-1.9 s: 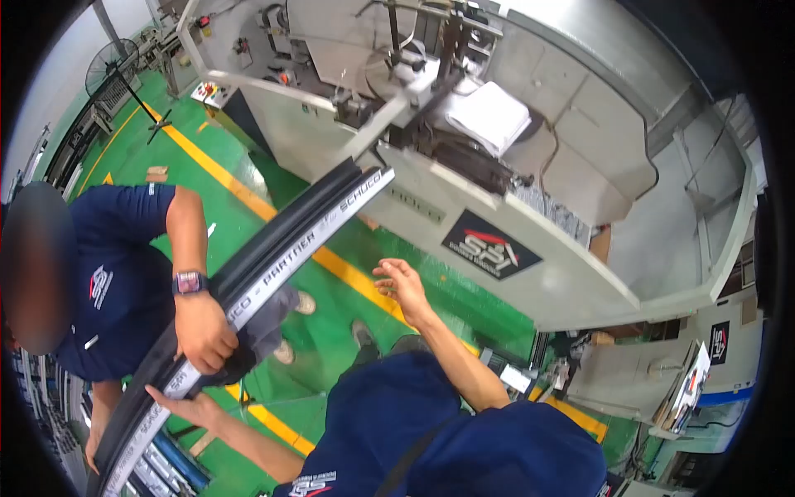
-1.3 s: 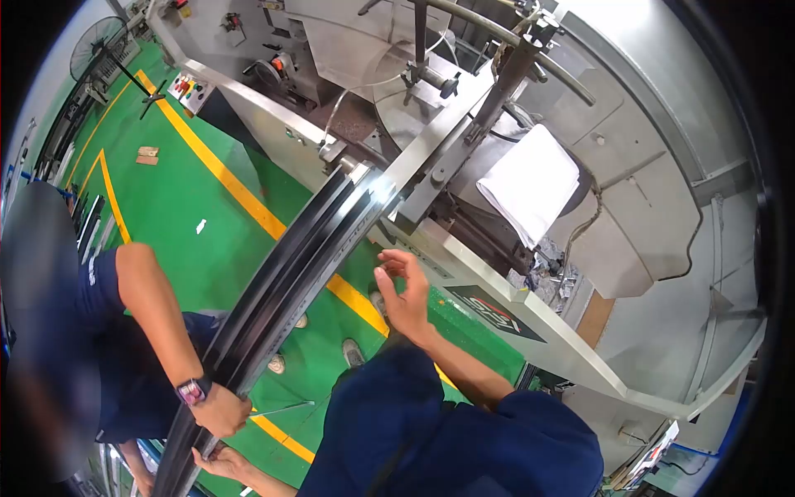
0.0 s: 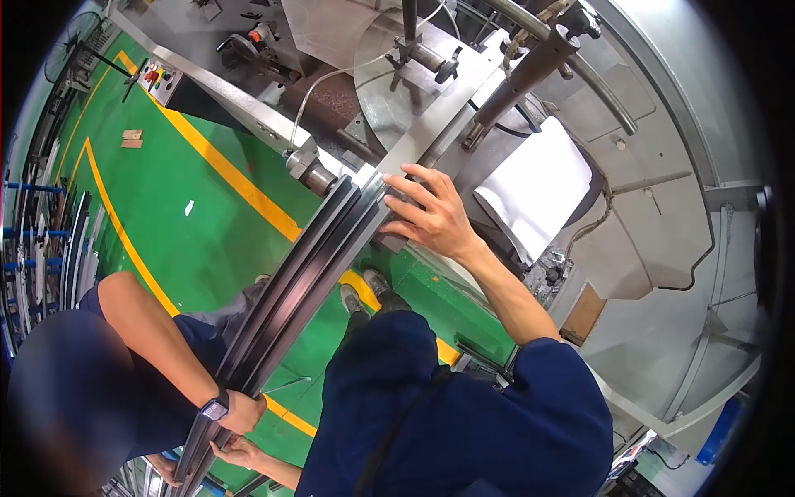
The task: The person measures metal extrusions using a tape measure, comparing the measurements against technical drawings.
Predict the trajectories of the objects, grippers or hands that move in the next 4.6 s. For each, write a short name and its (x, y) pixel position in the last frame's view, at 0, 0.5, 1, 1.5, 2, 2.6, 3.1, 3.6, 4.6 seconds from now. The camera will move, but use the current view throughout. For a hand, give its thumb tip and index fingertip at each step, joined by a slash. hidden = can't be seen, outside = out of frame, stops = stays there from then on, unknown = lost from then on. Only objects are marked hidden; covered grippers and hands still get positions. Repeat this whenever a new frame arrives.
long black aluminum extrusion: (273, 321) (252, 330) (202, 348) (183, 360) (191, 381) (211, 401) (262, 351) (236, 436) (217, 390)
left hand: (208, 442)/(213, 429) (209, 434)/(212, 422) (216, 429)/(221, 415) (218, 425)/(223, 411) (218, 426)/(219, 411) (218, 425)/(220, 406) (264, 401)/(265, 384) (291, 366)/(262, 342) (264, 362)/(275, 337)
right hand: (390, 233)/(393, 201) (386, 229)/(389, 192) (381, 236)/(383, 193) (367, 238)/(363, 178) (370, 237)/(367, 177) (363, 241)/(376, 153) (382, 248)/(387, 168) (441, 147)/(466, 118) (430, 115)/(443, 106)

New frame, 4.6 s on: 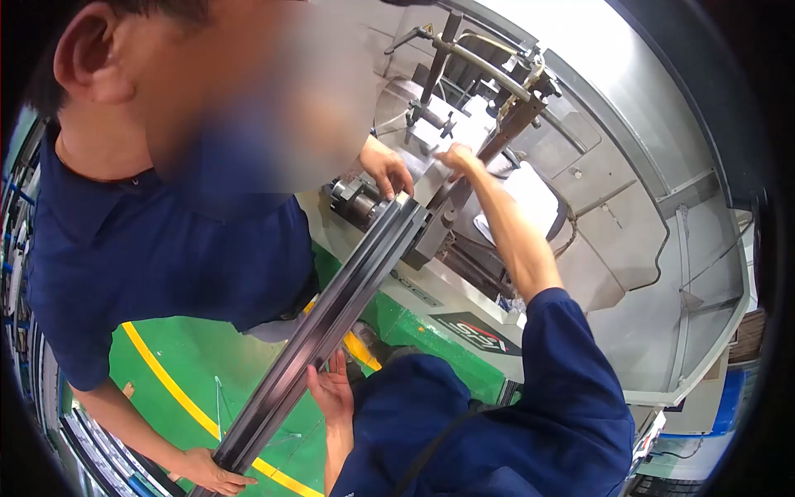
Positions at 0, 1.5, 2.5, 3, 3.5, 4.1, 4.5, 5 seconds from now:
long black aluminum extrusion: (311, 345) (277, 327) (292, 303) (320, 324) stops
gray rectangular metal bar: (437, 174) (417, 226) (470, 416) (413, 356) (408, 283) (403, 234) (398, 202) (416, 155)
left hand: (305, 368)/(312, 346) (264, 389)/(277, 360) (298, 402)/(305, 375) outside/(311, 484) (321, 444)/(291, 421) (339, 359)/(315, 339) (359, 313)/(341, 285) (359, 291)/(347, 277)
right hand: (437, 162)/(444, 156) (434, 175)/(416, 187) (324, 437)/(323, 379) outside/(303, 452) (355, 397)/(337, 368) (372, 340)/(375, 320) (380, 345)/(380, 329) (376, 286)/(378, 275)

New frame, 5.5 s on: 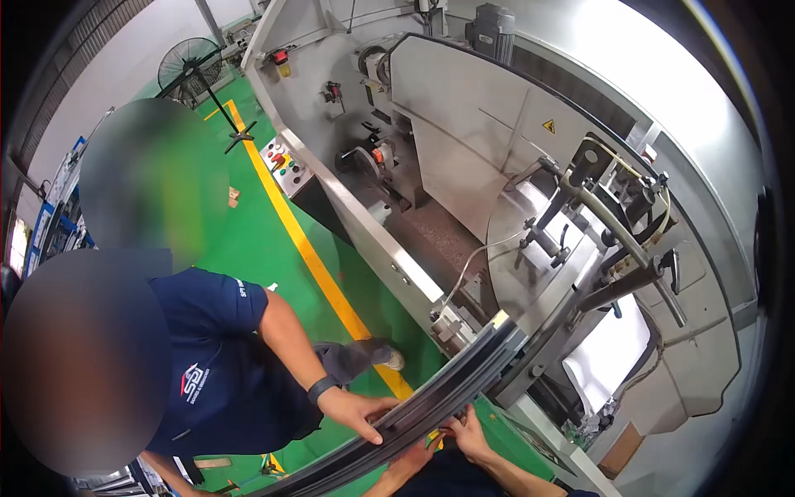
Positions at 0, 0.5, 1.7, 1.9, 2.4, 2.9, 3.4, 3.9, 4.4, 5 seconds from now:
long black aluminum extrusion: (400, 429) (400, 429) (400, 429) (400, 429) (400, 429) (400, 429) (382, 443) (385, 433) (373, 440) (372, 441)
gray rectangular metal bar: (534, 321) (553, 312) (587, 302) stops
left hand: (414, 422)/(411, 404) (435, 480)/(442, 476) outside outside outside unknown
right hand: (448, 417)/(456, 402) (442, 427)/(438, 420) outside outside outside outside (482, 484)/(489, 478) (537, 361)/(574, 313) (536, 304)/(559, 272) (540, 311)/(567, 282)

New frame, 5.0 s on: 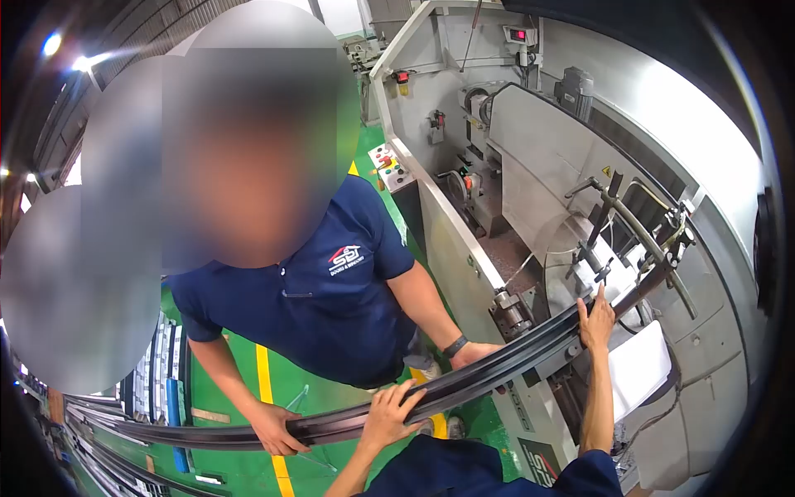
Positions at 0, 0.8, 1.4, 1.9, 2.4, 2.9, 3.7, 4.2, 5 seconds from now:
long black aluminum extrusion: (404, 408) (401, 407) (393, 412) (397, 408) (413, 405) (461, 383) (440, 390) (402, 415) (392, 427)
left hand: (424, 421)/(425, 389) (424, 421)/(424, 391) (425, 422)/(424, 391) (423, 423)/(423, 393) (427, 423)/(427, 393) (435, 418)/(429, 385) (432, 417)/(428, 385) (430, 424)/(426, 393) (430, 433)/(428, 407)
right hand: (580, 302)/(604, 284) (580, 301)/(598, 290) (577, 300)/(599, 279) (578, 301)/(599, 287) (583, 312)/(596, 309) (542, 379)/(544, 385) (486, 398)/(488, 393) (481, 425)/(482, 422) (467, 433)/(472, 441)

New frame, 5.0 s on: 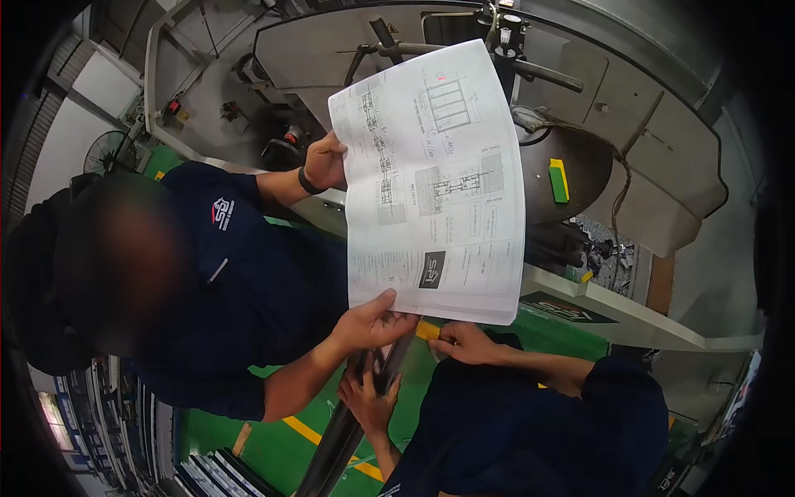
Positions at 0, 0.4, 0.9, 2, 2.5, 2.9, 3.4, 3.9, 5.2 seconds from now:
long black aluminum extrusion: (360, 398) (358, 402) (355, 399) (365, 376) (391, 290) (371, 350) (302, 406) (302, 406) (266, 445)
left hand: (399, 374)/(372, 356) (395, 373)/(368, 354) (393, 372)/(364, 354) (391, 374)/(361, 355) (391, 375)/(359, 358) (389, 377)/(366, 358) outside outside (319, 465)/(324, 432)
right hand: (434, 346)/(448, 347) (430, 342)/(436, 338) (429, 348)/(441, 340) (426, 346)/(429, 341) (424, 342)/(423, 329) (423, 343)/(426, 338) (419, 346)/(414, 338) (420, 331)/(417, 322) (421, 267)/(403, 278)

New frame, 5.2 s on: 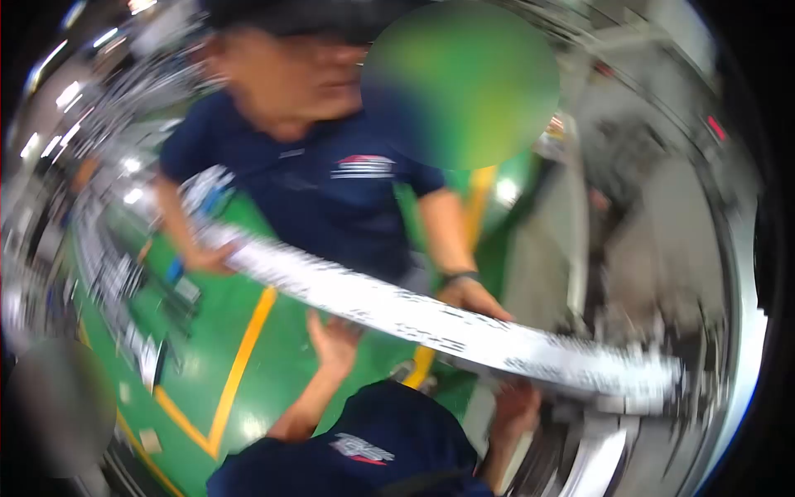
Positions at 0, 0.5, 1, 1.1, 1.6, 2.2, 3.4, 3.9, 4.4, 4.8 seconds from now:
long black aluminum extrusion: (373, 304) (539, 370) (530, 375) (536, 380) (522, 376) (509, 370) (515, 369) (519, 370) (524, 394) (519, 388)
left hand: (310, 311)/(343, 305) (418, 347)/(421, 355) (492, 369)/(506, 364) (494, 371)/(509, 366) (494, 374)/(520, 366) (513, 355)/(499, 373) (344, 311)/(369, 338) (360, 338)/(382, 352) (371, 329)/(389, 343) (377, 328)/(387, 343)
right hand: (536, 397)/(523, 378) (513, 401)/(491, 388) (533, 399)/(503, 370) (539, 396)/(520, 359) (533, 396)/(526, 365) (535, 391)/(532, 371) (522, 390)/(511, 385) (530, 383)/(521, 376) stops

